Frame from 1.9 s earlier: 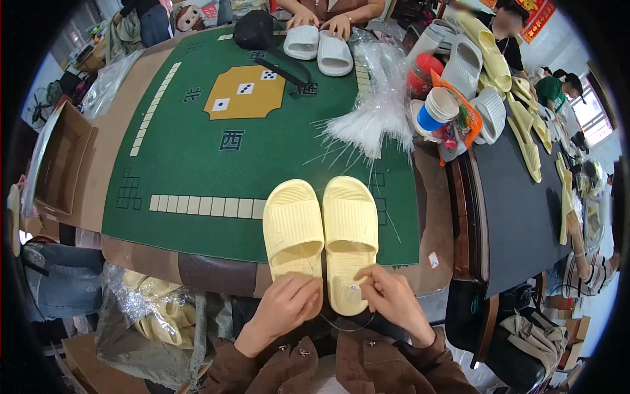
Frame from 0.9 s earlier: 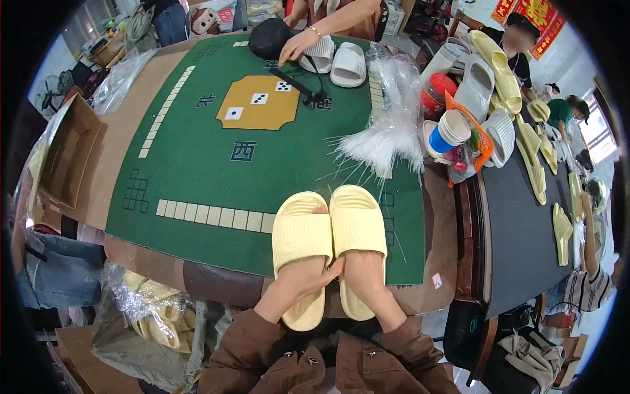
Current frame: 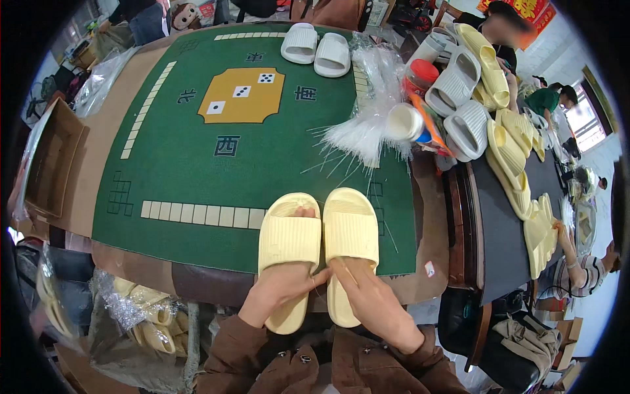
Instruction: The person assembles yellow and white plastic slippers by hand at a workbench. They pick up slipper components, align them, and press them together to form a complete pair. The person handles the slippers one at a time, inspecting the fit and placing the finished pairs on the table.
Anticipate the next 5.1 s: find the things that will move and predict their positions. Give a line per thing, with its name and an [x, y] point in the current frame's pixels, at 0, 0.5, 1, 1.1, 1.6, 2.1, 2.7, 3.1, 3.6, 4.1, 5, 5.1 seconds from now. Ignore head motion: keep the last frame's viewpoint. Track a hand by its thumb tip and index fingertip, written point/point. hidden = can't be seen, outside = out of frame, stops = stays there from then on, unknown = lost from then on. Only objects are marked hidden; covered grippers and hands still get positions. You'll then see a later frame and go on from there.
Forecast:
blue and white paper cup stack: [411, 124] [454, 224] [456, 236] [455, 236] [446, 219] [443, 249] [442, 207] [442, 180] [438, 177] [435, 155] [435, 111] [434, 108]
left hand: [329, 272]/[312, 216] [326, 267]/[316, 212] [322, 268]/[313, 215] [322, 268]/[315, 215] [325, 269]/[315, 214] [326, 267]/[317, 214] [324, 267]/[313, 214] [323, 266]/[316, 215] [321, 270]/[295, 264] [317, 261]/[296, 253] [318, 264]/[297, 260] [323, 264]/[302, 259]
right hand: [344, 283]/[337, 267] [401, 216]/[403, 179] [456, 255]/[453, 230] [450, 257]/[443, 229] [448, 238]/[432, 225] [438, 260]/[424, 237] [461, 203]/[444, 196] [447, 197]/[445, 183] [423, 186]/[441, 177] [420, 164]/[445, 150] [418, 113]/[430, 118] [416, 120]/[427, 120]

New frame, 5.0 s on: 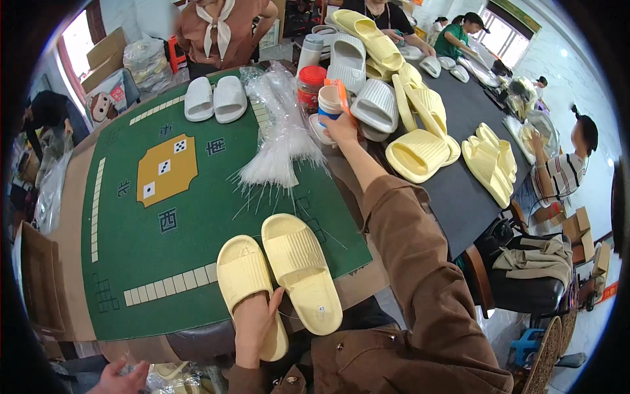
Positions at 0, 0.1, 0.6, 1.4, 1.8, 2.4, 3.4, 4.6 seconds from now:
yellow slipper (left foot): [251, 295] [252, 294] [255, 295] [244, 294] [169, 286] [93, 273] hidden hidden
yellow slipper (right foot): [301, 273] [301, 273] [301, 273] [299, 273] [211, 279] hidden hidden hidden
yellow slipper (left foot): hidden hidden hidden hidden [498, 159] [498, 159] [271, 282] [123, 262]
yellow slipper (right foot): hidden hidden hidden hidden [484, 169] [487, 184] [318, 266] [130, 267]
thin clear plastic tie: hidden hidden hidden hidden hidden hidden [399, 212] [439, 181]
left hand: [281, 291]/[264, 295] [284, 289]/[268, 292] [288, 288]/[271, 284] [284, 335]/[257, 310] [209, 307]/[184, 288] [119, 312]/[112, 300] [266, 301]/[228, 272] [145, 279]/[139, 267]
right hand: [318, 117]/[332, 115] [316, 124]/[329, 118] [260, 231]/[249, 227] [358, 179]/[354, 148] [508, 174]/[507, 163] [491, 173]/[488, 181] [343, 269]/[344, 237] [496, 188]/[493, 186]

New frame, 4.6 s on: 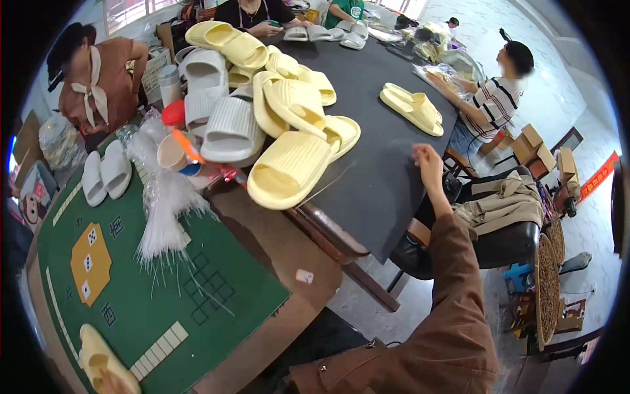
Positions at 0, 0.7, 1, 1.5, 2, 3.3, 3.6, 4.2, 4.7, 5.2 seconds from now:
yellow slipper (left foot): [96, 366] [79, 370] hidden hidden hidden hidden hidden hidden hidden hidden
yellow slipper (right foot): [108, 362] [91, 367] hidden hidden hidden hidden hidden hidden hidden hidden
yellow slipper (left foot): [411, 106] [411, 106] [436, 166] [192, 381] [181, 347] [185, 366] [179, 364] [109, 372] hidden hidden
yellow slipper (right foot): hidden [414, 137] [469, 205] [331, 391] [219, 334] [231, 338] [232, 339] [128, 355] [99, 391] [97, 392]
yellow slipper (right foot): [289, 169] [289, 169] [289, 169] [289, 169] [289, 169] [289, 169] [289, 169] [289, 169] [284, 171] [321, 328]
yellow slipper (left foot): [341, 136] [341, 136] [341, 136] [341, 136] [341, 136] [341, 136] [341, 136] [341, 136] [334, 137] [294, 247]
thin clear plastic tie: [349, 167] [366, 161] [370, 196] hidden hidden [130, 327] [126, 308] hidden hidden hidden
left hand: [121, 372]/[111, 362] [113, 377]/[103, 366] [146, 354]/[139, 341] [267, 393]/[233, 374] [228, 368]/[208, 351] [234, 359]/[213, 343] [242, 352]/[208, 337] [133, 380]/[117, 365] outside/[87, 391] outside/[133, 378]
right hand: [419, 150]/[414, 149] [431, 138]/[431, 135] [493, 209]/[493, 199] [394, 357]/[403, 373] [253, 321]/[242, 324] [184, 308]/[187, 301] [176, 304]/[178, 300] [354, 154]/[342, 144] [315, 141]/[322, 128] [357, 295]/[354, 281]

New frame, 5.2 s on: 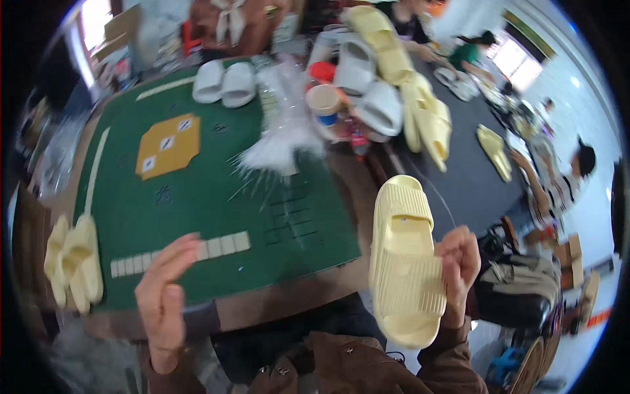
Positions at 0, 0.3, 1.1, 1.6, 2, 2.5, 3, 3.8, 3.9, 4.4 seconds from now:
yellow slipper (right foot): [408, 276] [307, 286] [306, 281] [229, 317] [251, 323] [265, 266] [265, 240] [265, 240] [265, 240] [261, 235]
yellow slipper (left foot): [403, 212] [294, 217] [287, 215] [294, 222] [238, 272] [217, 286] [224, 261] stops
thin clear plastic tie: [433, 189] hidden hidden hidden hidden hidden [292, 314] [319, 332] [288, 311] hidden
left hand: [174, 285]/[192, 251] outside [334, 301]/[337, 263] [236, 321]/[233, 303] [258, 307]/[233, 277] [239, 278]/[243, 267] [252, 317]/[232, 298] [271, 321]/[273, 310] [269, 307]/[269, 293] [289, 310]/[284, 272]
right hand: [447, 257]/[445, 249] [330, 270]/[330, 266] [303, 221]/[296, 191] [305, 196]/[317, 171] [275, 258]/[270, 233] [315, 286]/[286, 285] [335, 330]/[319, 339] [308, 258]/[304, 244] [275, 258]/[273, 249] [252, 239]/[255, 236]

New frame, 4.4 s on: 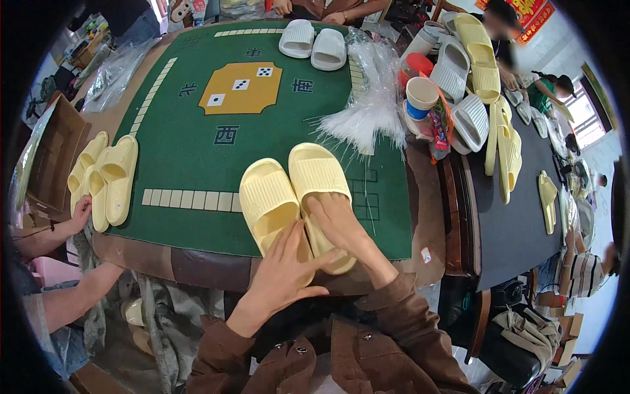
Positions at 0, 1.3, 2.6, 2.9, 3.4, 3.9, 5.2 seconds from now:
yellow slipper (right foot): [322, 205] [330, 232] stops
yellow slipper (left foot): [273, 217] [274, 224] [278, 233] stops
thin clear plastic tie: hidden hidden [282, 165] [291, 159] [290, 155] [291, 161] [292, 163]
left hand: [325, 289]/[335, 249] [320, 251]/[314, 222] [279, 167]/[279, 156] [289, 160]/[290, 156] stops
right hand: [311, 206]/[313, 203] [309, 151]/[310, 148] [288, 158]/[287, 160] [294, 156]/[295, 154] [301, 155]/[296, 153] [296, 162]/[295, 160] [297, 160]/[298, 158]

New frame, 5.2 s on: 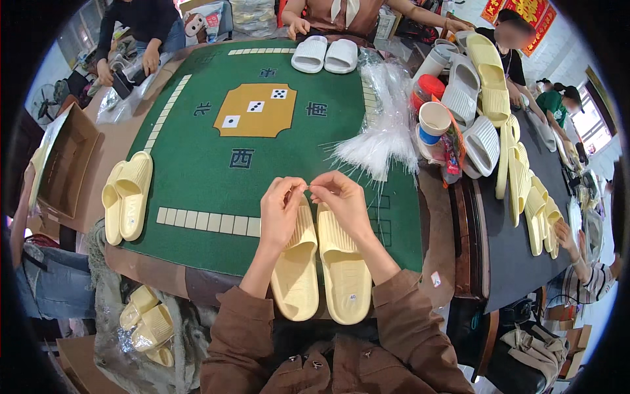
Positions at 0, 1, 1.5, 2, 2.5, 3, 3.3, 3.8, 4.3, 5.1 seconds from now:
yellow slipper (right foot): [345, 261] [345, 261] [346, 259] [154, 204] [135, 204] stops
yellow slipper (left foot): [294, 260] [294, 260] [286, 248] [129, 197] [114, 203] stops
yellow slipper (right foot): [520, 180] [520, 180] [520, 180] [522, 207] [465, 250] [359, 272] [382, 296] [340, 267] [362, 263] [362, 263]
yellow slipper (left foot): [503, 164] [503, 164] [503, 164] [514, 167] [367, 194] [307, 219] [304, 231] [266, 246] [290, 256] [300, 260]
left hand: [302, 187]/[303, 185] [293, 185]/[295, 171] [331, 290]/[332, 264] [142, 208]/[143, 197] [148, 201]/[150, 187] [316, 273]/[323, 227] [283, 240]/[306, 208] [247, 236]/[272, 215] [328, 276]/[334, 245] [350, 324]/[362, 313]
right hand: [313, 187]/[314, 184] [322, 184]/[322, 169] [500, 212]/[526, 196] [512, 220]/[526, 208] [450, 276]/[471, 239] [383, 304]/[371, 284] [431, 309]/[416, 304] [372, 224]/[352, 201] [383, 242]/[391, 237] [387, 373]/[369, 372]

